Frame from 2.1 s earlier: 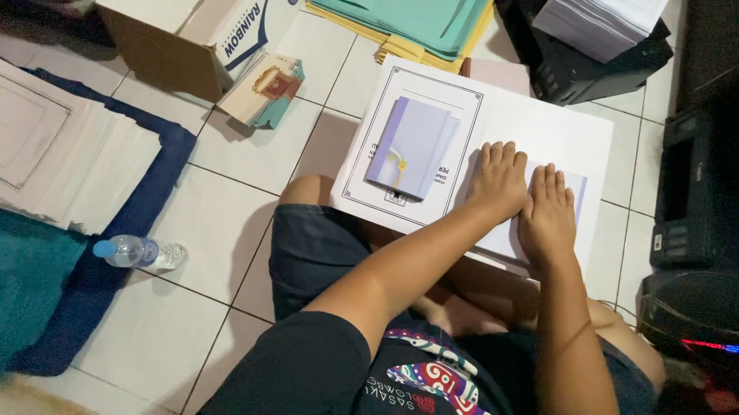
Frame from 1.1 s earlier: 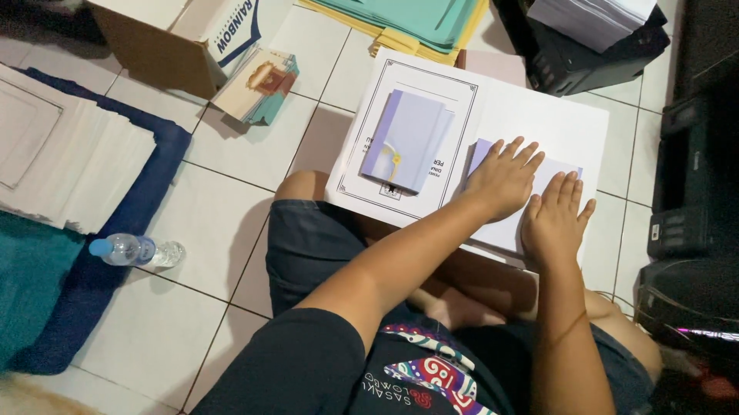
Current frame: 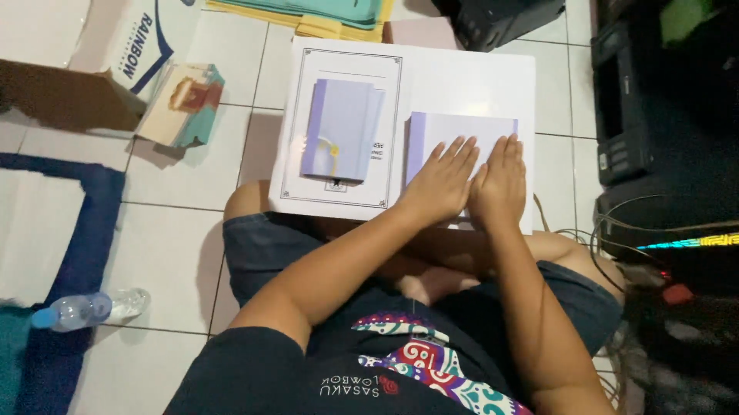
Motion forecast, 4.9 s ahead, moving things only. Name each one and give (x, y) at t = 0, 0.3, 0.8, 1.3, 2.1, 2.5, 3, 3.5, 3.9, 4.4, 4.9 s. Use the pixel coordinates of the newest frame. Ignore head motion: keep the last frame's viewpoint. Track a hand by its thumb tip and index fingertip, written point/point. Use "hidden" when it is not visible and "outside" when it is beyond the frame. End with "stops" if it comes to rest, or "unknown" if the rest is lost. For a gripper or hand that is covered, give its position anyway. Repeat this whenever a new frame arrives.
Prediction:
lavender folded paper cover: (338, 130) (338, 130) (338, 130) (338, 130) (338, 130) (338, 130) (342, 136) (486, 144) (460, 176) stops
left hand: (468, 179)/(476, 149) (465, 166)/(472, 135) (457, 188)/(461, 158) (470, 185)/(463, 151) (458, 205)/(457, 166) (333, 163)/(302, 143) (324, 164)/(314, 160) (410, 179)/(406, 175) (426, 209)/(415, 171) (429, 223)/(420, 169) (429, 227)/(418, 170)
right hand: (484, 168)/(503, 140) (483, 168)/(499, 140) (478, 167)/(491, 137) (495, 151)/(512, 127) (482, 153)/(511, 131) (431, 149)/(452, 124) (352, 189)/(366, 158) (491, 179)/(490, 178) (504, 186)/(512, 173) stops

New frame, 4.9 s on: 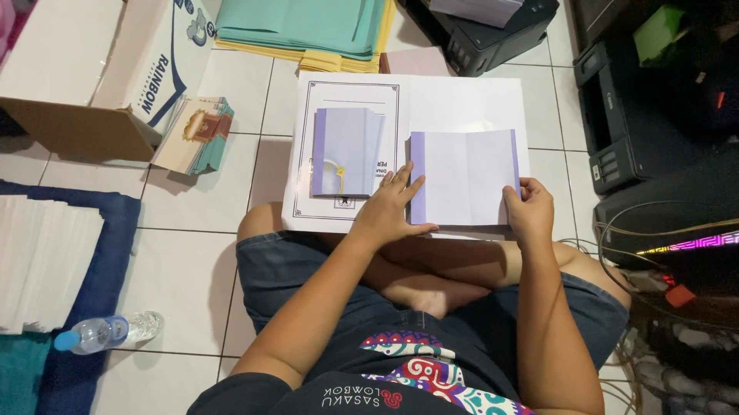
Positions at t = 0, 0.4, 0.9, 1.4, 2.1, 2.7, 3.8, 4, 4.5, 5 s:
left hand: (435, 230)/(423, 178) (435, 230)/(423, 178) (434, 231)/(423, 178) (450, 179)/(432, 166) (442, 173)/(444, 147) (462, 169)/(462, 143) (455, 164)/(461, 140) (454, 164)/(459, 141) (456, 161)/(463, 138) (465, 173)/(460, 142)
right hand: (508, 191)/(511, 184) (507, 190)/(510, 185) (509, 185)/(528, 164) (449, 192)/(455, 162) (455, 175)/(463, 148) (475, 161)/(486, 138) (456, 201)/(458, 169) (451, 195)/(457, 165) (449, 204)/(460, 172) (472, 177)/(486, 154)

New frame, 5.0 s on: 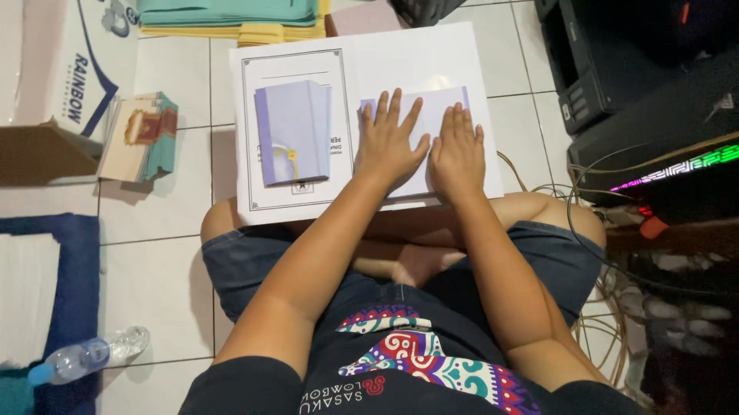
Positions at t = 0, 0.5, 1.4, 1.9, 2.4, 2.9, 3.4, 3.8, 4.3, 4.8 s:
lavender folded paper cover: (288, 133) (288, 133) (288, 133) (288, 133) (327, 101) (439, 127) (427, 140) stops
left hand: (427, 137)/(419, 103) (424, 152)/(424, 119) (405, 181)/(403, 151) (294, 167)/(263, 165) (311, 152)/(304, 153) (372, 159)/(364, 127) (399, 208)/(385, 153) (394, 203)/(382, 154) stops
right hand: (436, 139)/(449, 111) (438, 140)/(450, 110) (439, 140)/(451, 109) (315, 178)/(324, 145) (326, 165)/(338, 134) (478, 155)/(492, 134) (468, 162)/(489, 131) (464, 166)/(485, 136) stops

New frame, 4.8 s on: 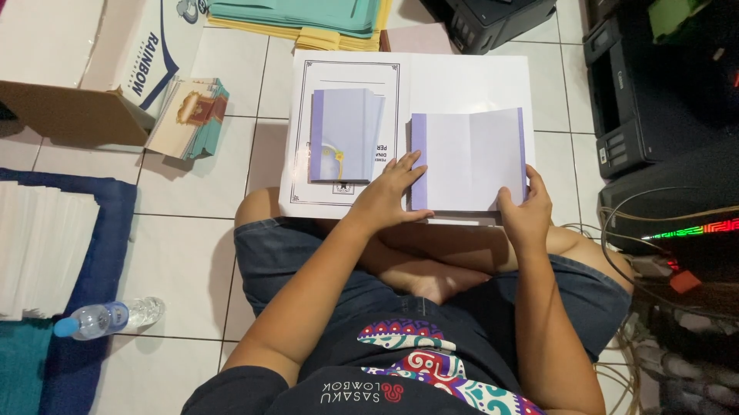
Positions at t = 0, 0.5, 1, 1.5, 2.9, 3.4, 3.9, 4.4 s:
left hand: (431, 216)/(427, 167) (431, 216)/(427, 167) (442, 202)/(430, 166) (451, 163)/(452, 133) (467, 141)/(475, 118) (463, 145)/(466, 120) (457, 151)/(460, 122) (452, 150)/(463, 118)
right hand: (502, 191)/(526, 167) (513, 186)/(544, 148) (458, 176)/(462, 146) (454, 161)/(461, 129) (402, 239)/(386, 249) (460, 224)/(443, 254) (470, 145)/(468, 117) (468, 186)/(481, 156)

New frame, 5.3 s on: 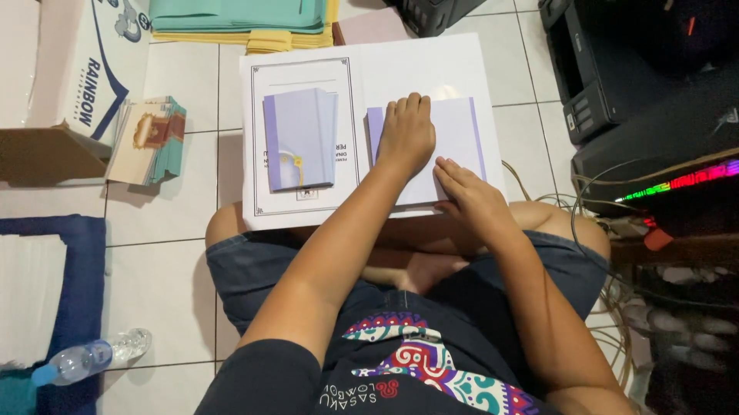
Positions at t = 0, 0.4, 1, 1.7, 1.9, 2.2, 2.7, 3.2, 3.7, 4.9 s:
lavender folded paper cover: (294, 139) (294, 139) (294, 139) (294, 139) (294, 139) (294, 139) (294, 139) (306, 134) (439, 124) (431, 154)
left hand: (421, 122)/(427, 104) (415, 120)/(428, 103) (416, 150)/(412, 124) (416, 151)/(414, 119) (434, 159)/(429, 124) (433, 158)/(424, 124) (310, 149)/(275, 130) (295, 160)/(286, 158) (376, 159)/(368, 159) (395, 185)/(383, 153)
right hand: (438, 208)/(434, 166) (439, 147)/(439, 115) (436, 158)/(442, 127) (428, 170)/(430, 135) (445, 180)/(455, 150) (439, 141)/(460, 112) (346, 198)/(337, 162) (322, 208)/(325, 170) (469, 154)/(476, 142) (472, 167)/(480, 152)

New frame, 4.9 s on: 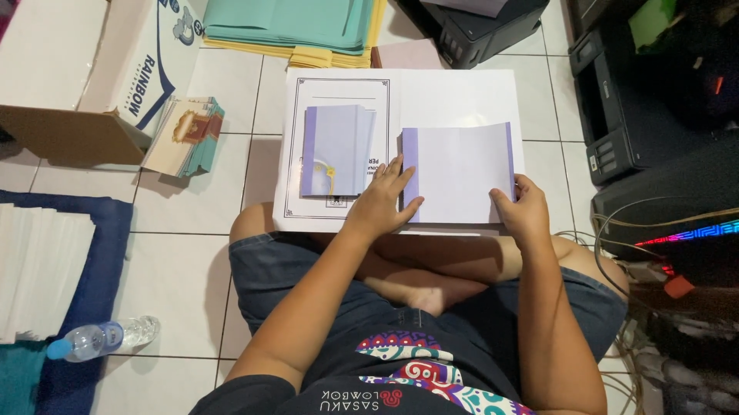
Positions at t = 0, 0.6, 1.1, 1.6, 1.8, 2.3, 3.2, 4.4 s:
left hand: (420, 200)/(412, 169) (420, 202)/(413, 170) (420, 201)/(413, 170) (418, 202)/(411, 171) (420, 188)/(414, 169) (447, 159)/(446, 133) (459, 153)/(455, 129) (450, 136)/(455, 130)
right hand: (496, 191)/(504, 178) (494, 191)/(505, 178) (493, 189)/(505, 179) (463, 185)/(459, 159) (455, 185)/(459, 157) (452, 163)/(455, 134) (472, 158)/(488, 133) (460, 178)/(475, 151)

